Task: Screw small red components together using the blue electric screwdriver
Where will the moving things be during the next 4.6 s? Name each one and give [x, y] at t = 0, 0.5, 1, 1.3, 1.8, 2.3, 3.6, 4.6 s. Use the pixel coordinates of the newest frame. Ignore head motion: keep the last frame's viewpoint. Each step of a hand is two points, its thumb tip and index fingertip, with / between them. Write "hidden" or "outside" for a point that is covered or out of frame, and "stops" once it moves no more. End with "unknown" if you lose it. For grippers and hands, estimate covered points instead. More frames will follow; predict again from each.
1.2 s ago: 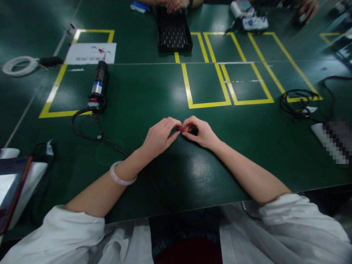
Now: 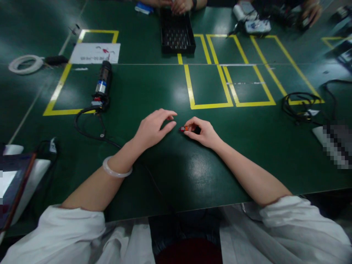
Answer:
blue and black electric screwdriver: [102, 85] [101, 84] [115, 87] [149, 94] [184, 111] [185, 111] [133, 87] [110, 85]
small red component assembly: [185, 129] [184, 130] [184, 128] [185, 127] [185, 129] [184, 129] [130, 106] [122, 94]
left hand: [173, 121]/[174, 115] [112, 105]/[98, 98] [126, 109]/[115, 98] [152, 118]/[146, 103] [178, 135]/[179, 117] [178, 135]/[178, 116] [136, 107]/[126, 95] [127, 97]/[125, 95]

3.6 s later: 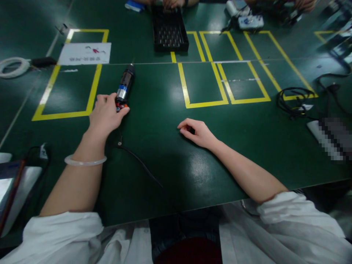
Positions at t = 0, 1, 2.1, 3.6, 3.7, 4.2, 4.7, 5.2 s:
blue and black electric screwdriver: [124, 88] [99, 87] [99, 87] [99, 87] [99, 87] [98, 87] [103, 90] [158, 106]
small red component assembly: [123, 107] [114, 95] [180, 131] [178, 131] [178, 131] [178, 126] stops
left hand: [130, 109]/[119, 96] [119, 98]/[117, 96] [180, 133]/[178, 132] [178, 137]/[176, 129] [178, 137]/[176, 130] [116, 105]/[90, 86] [122, 111]/[111, 101] [166, 132]/[161, 112]
right hand: [181, 131]/[179, 131] [181, 131]/[179, 132] [179, 135]/[179, 130] [181, 134]/[180, 132] [181, 134]/[180, 132] [178, 131]/[179, 125] [175, 126]/[177, 122] [176, 127]/[178, 125]

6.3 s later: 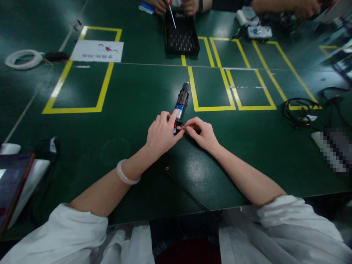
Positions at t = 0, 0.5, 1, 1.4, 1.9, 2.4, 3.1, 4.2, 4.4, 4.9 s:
blue and black electric screwdriver: [180, 109] [144, 93] [124, 90] [105, 86] stops
small red component assembly: [181, 128] [142, 111] [122, 101] [105, 92] [183, 132] [183, 133] [182, 129] stops
left hand: [181, 131]/[176, 111] [147, 114]/[139, 96] unknown
right hand: [186, 129]/[185, 129] [186, 128]/[184, 129] [185, 129]/[184, 131] [185, 129]/[184, 131] [180, 138]/[180, 133] [181, 136]/[182, 131] [182, 133]/[183, 131] stops

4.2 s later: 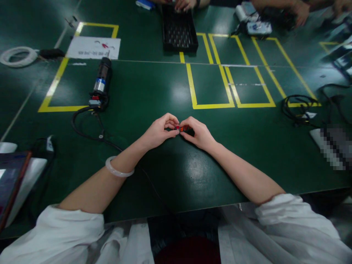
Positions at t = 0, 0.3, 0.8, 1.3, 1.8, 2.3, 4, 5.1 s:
blue and black electric screwdriver: [100, 84] [100, 84] [101, 83] [129, 91] [170, 103] [179, 110] [102, 84] [97, 84]
small red component assembly: [180, 128] [181, 127] [181, 128] [181, 128] [183, 124] [180, 127] [105, 100] [180, 130]
left hand: [181, 134]/[178, 125] [176, 124]/[175, 119] [111, 105]/[94, 90] unknown

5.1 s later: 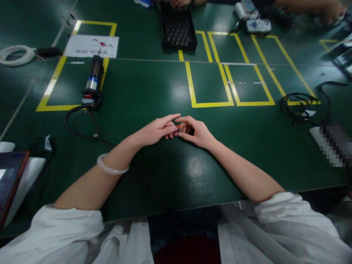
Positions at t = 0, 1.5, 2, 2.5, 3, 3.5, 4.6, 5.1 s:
blue and black electric screwdriver: [93, 82] [93, 82] [93, 82] [93, 82] [93, 82] [93, 82] [117, 84] [170, 104]
left hand: [178, 129]/[182, 115] [180, 132]/[176, 125] [180, 134]/[178, 127] [178, 130]/[177, 122] [180, 130]/[179, 123] [178, 126]/[178, 124] [130, 108]/[117, 93] [167, 130]/[165, 111]

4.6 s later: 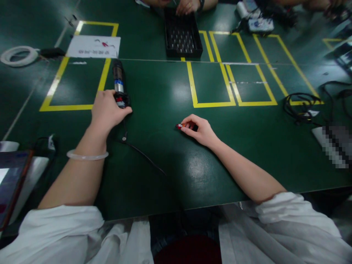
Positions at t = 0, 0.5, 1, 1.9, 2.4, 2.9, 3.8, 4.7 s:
blue and black electric screwdriver: [119, 84] [172, 104] [180, 110] [180, 107] [130, 87] [117, 86] [90, 85] [90, 85]
small red component assembly: [181, 126] [183, 124] [182, 127] [174, 126] [130, 103] [141, 105] [162, 108] [183, 127]
left hand: [132, 108]/[119, 93] [169, 130]/[167, 111] [175, 134]/[174, 116] [175, 128]/[172, 110] [136, 106]/[123, 91] unknown

